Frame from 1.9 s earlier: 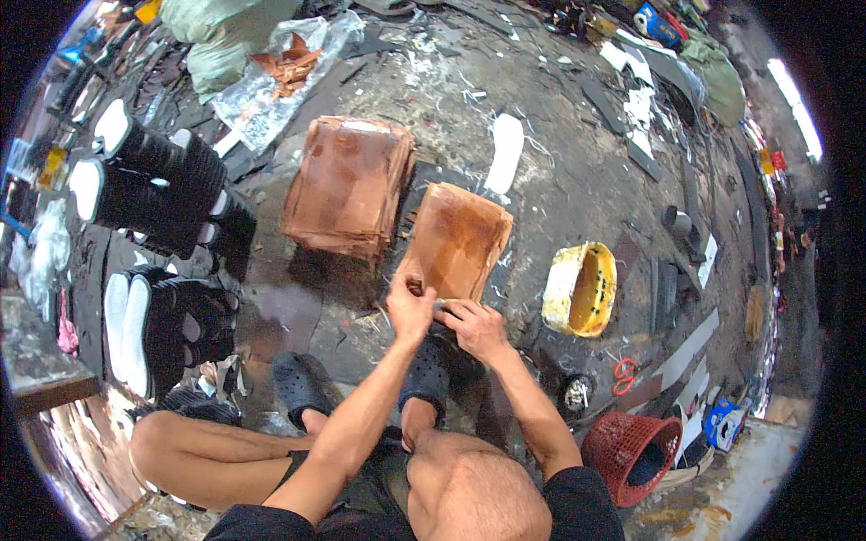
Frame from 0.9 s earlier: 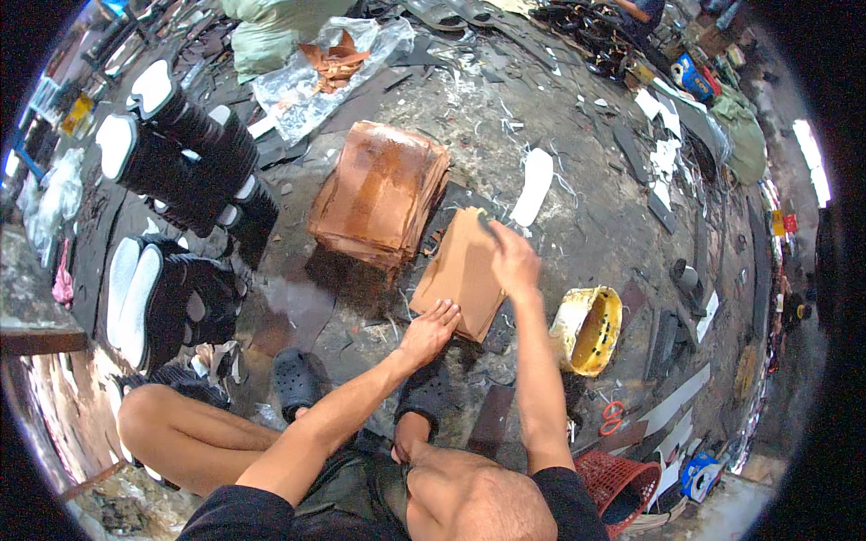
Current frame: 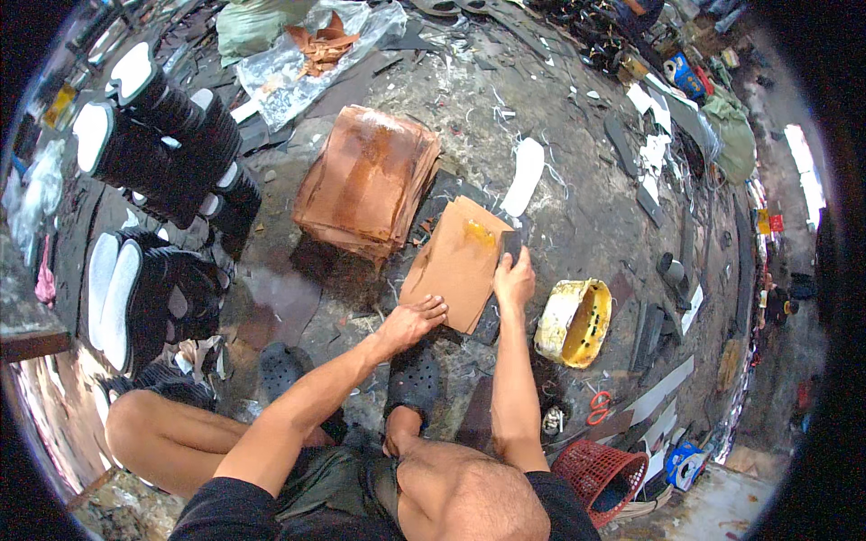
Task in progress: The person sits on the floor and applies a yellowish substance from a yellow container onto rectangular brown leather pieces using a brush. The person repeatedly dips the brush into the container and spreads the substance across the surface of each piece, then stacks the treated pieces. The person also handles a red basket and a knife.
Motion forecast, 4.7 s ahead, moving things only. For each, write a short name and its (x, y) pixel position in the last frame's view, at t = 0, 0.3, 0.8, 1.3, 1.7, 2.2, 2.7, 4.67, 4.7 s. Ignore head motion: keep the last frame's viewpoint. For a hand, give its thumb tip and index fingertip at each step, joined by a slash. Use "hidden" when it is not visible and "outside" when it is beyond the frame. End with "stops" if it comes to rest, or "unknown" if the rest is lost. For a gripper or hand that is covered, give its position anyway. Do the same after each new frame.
dark flat glue brush: (509, 248) (453, 202) (462, 205) (481, 207) (424, 259) (533, 236) (489, 230) (541, 248) (538, 243)
left hand: (429, 328)/(445, 315) (425, 327)/(444, 315) (426, 326)/(449, 311) (430, 323)/(456, 306) (441, 355)/(460, 332) (454, 329)/(470, 311) (444, 329)/(460, 315) (423, 308)/(440, 287) (425, 311)/(441, 292)
right hand: (507, 255)/(523, 243) (462, 209)/(469, 194) (470, 216)/(472, 200) (494, 216)/(488, 199) (443, 264)/(432, 254) (531, 240)/(536, 225) (502, 247)/(491, 230) (543, 267)/(551, 245) (542, 253)/(548, 232)

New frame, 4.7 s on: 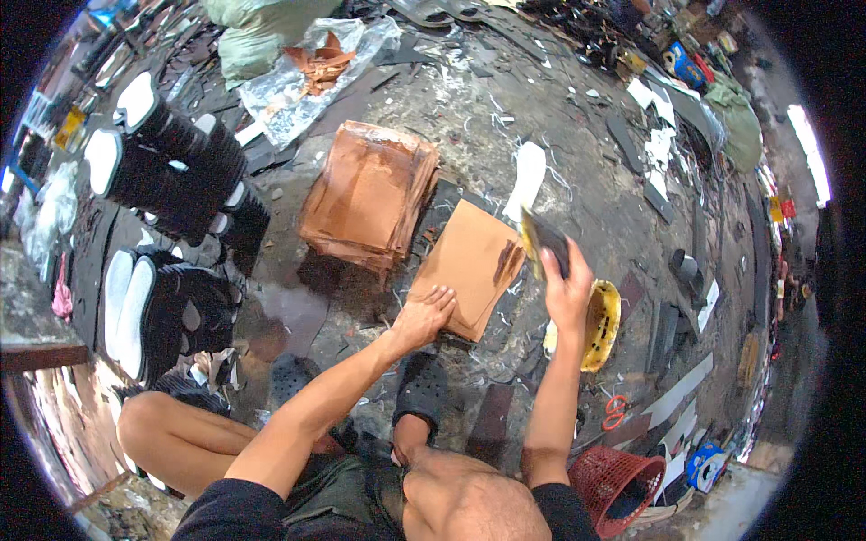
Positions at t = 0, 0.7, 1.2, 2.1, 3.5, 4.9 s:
dark flat glue brush: (544, 242) (620, 317) (633, 359) (516, 243) (493, 231) (449, 324)
left hand: (438, 316)/(453, 296) (439, 324)/(457, 307) (430, 317)/(453, 303) (435, 329)/(450, 311) (467, 350)/(486, 322) (427, 306)/(395, 294)
right hand: (547, 252)/(553, 231) (616, 325)/(629, 325) (638, 355)/(651, 349) (515, 252)/(530, 239) (503, 248)/(495, 230) (472, 339)/(454, 327)

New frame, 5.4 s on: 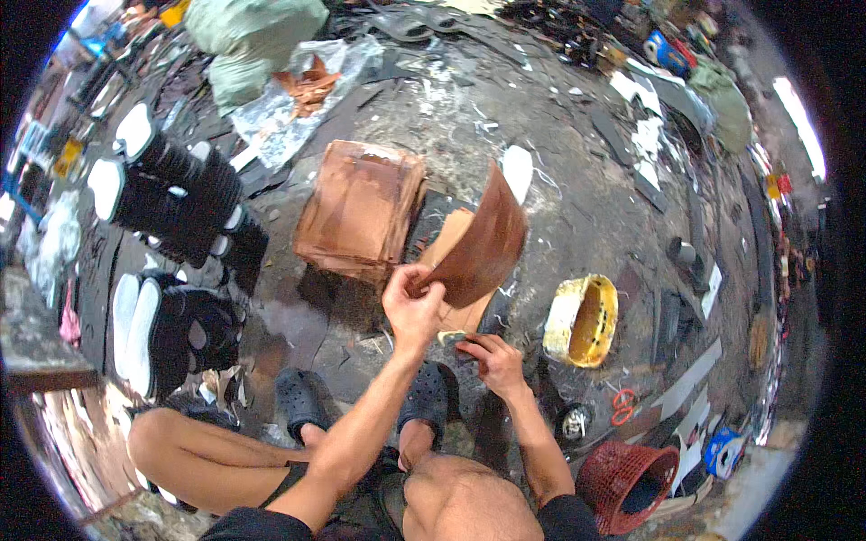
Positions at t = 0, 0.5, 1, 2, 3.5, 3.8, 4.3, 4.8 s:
dark flat glue brush: (460, 342) (526, 306) (503, 219) (468, 250) (593, 277) (601, 276) (571, 261) (470, 226)
brown leather sheet: (480, 246) (358, 203) (358, 203) (358, 203) hidden hidden hidden hidden
left hand: (437, 283)/(426, 271) (349, 283)/(319, 263) (439, 337)/(452, 317) (434, 333)/(448, 312) (463, 258)/(459, 248) (468, 108)/(474, 88) (406, 318)/(406, 294) (439, 340)/(449, 312)
right hand: (482, 360)/(461, 344) (528, 324)/(533, 304) (511, 230)/(508, 209) (485, 250)/(474, 237) (588, 285)/(609, 263) (603, 286)/(621, 271) (573, 270)/(588, 257) (478, 240)/(472, 221)

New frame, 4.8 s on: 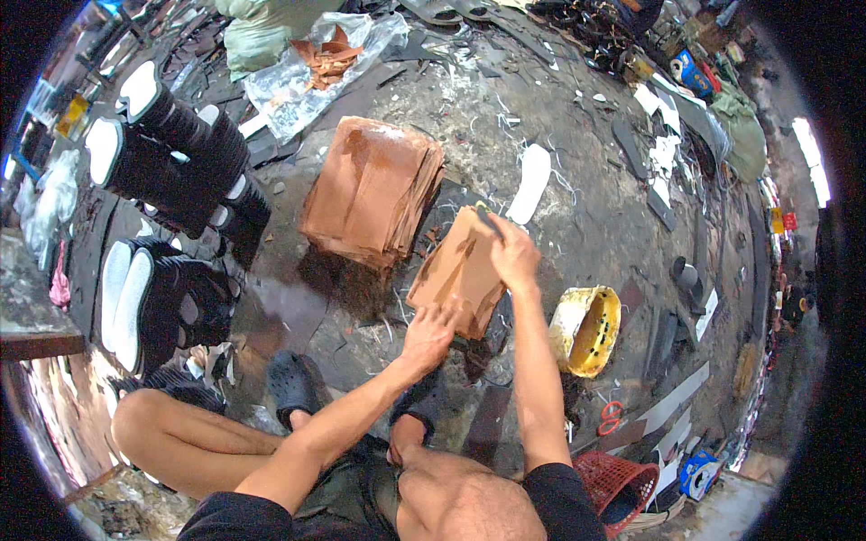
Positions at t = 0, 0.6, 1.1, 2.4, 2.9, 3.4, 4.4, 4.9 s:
dark flat glue brush: (489, 222) (480, 205) (415, 296) (480, 263) (445, 338) (492, 355) (490, 214) (423, 292)
brown leather sheet: (463, 272) (463, 272) (463, 272) (463, 272) (473, 272) (363, 179) (370, 187) (370, 187)
left hand: (443, 335)/(456, 307) (444, 337)/(455, 322) (461, 396)/(470, 381) (445, 330)/(437, 301) (433, 303)/(422, 292) (324, 212)/(300, 201) (448, 349)/(455, 316) (464, 385)/(474, 367)
right hand: (494, 238)/(491, 217) (485, 217)/(488, 201) (431, 310)/(418, 297) (495, 275)/(484, 259) (460, 356)/(443, 341) (508, 377)/(502, 350) (493, 225)/(500, 210) (445, 303)/(431, 290)

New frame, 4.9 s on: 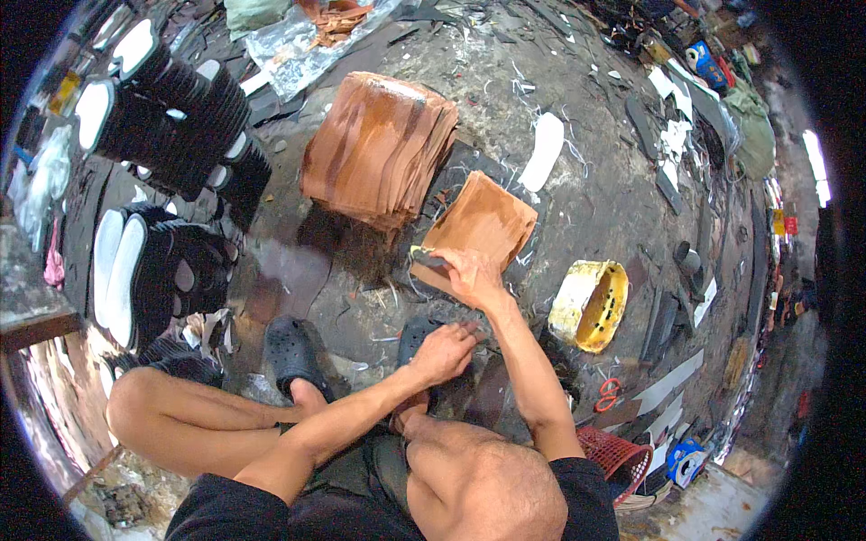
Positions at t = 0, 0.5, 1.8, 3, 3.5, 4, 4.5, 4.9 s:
dark flat glue brush: (428, 256) (525, 227) (442, 295) (642, 313) (528, 204) (641, 254) (600, 299) (614, 371)
brown leather sheet: (475, 234) (475, 234) (478, 232) (380, 148) stops
left hand: (468, 354)/(478, 335) (464, 339)/(477, 315) (421, 260)/(411, 251) (486, 74)/(497, 62) (431, 298)/(446, 278) (455, 310)/(465, 276) (432, 271)/(423, 238) (421, 271)/(415, 238)
right hand: (450, 268)/(436, 254) (527, 236)/(534, 216) (465, 310)/(449, 296) (637, 328)/(657, 320) (531, 217)/(536, 199) (631, 266)/(644, 253) (592, 309)/(608, 302) (617, 378)/(629, 361)

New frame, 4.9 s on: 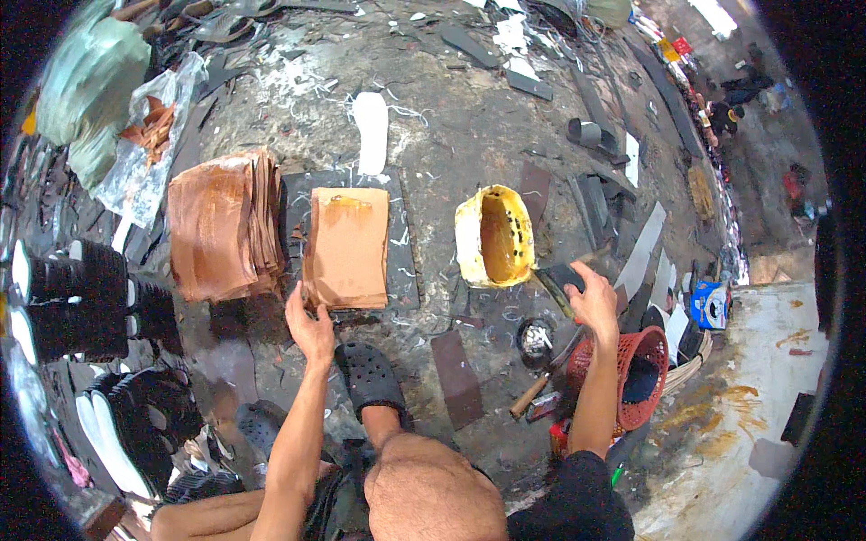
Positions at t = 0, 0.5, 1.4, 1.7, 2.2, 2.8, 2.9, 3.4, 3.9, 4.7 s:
dark flat glue brush: (560, 285) (407, 187) (322, 277) (317, 323) (359, 182) (361, 195) (352, 197) (351, 305) (469, 228) (477, 232)
left hand: (322, 304)/(298, 281) (349, 312)/(352, 294) (394, 350)/(399, 323) (422, 374)/(426, 356) (395, 334)/(391, 297) (399, 337)/(387, 294) (400, 337)/(389, 296) (321, 306)/(308, 296) (333, 294)/(315, 290) (345, 302)/(350, 277)
right hand: (568, 290)/(571, 266) (419, 185)/(421, 158) (341, 265)/(328, 259) (338, 317)/(322, 310) (367, 187)/(358, 169) (381, 196)/(359, 193) (378, 199)/(354, 197) (378, 306)/(355, 303) (468, 243)/(473, 220) (482, 247)/(493, 225)

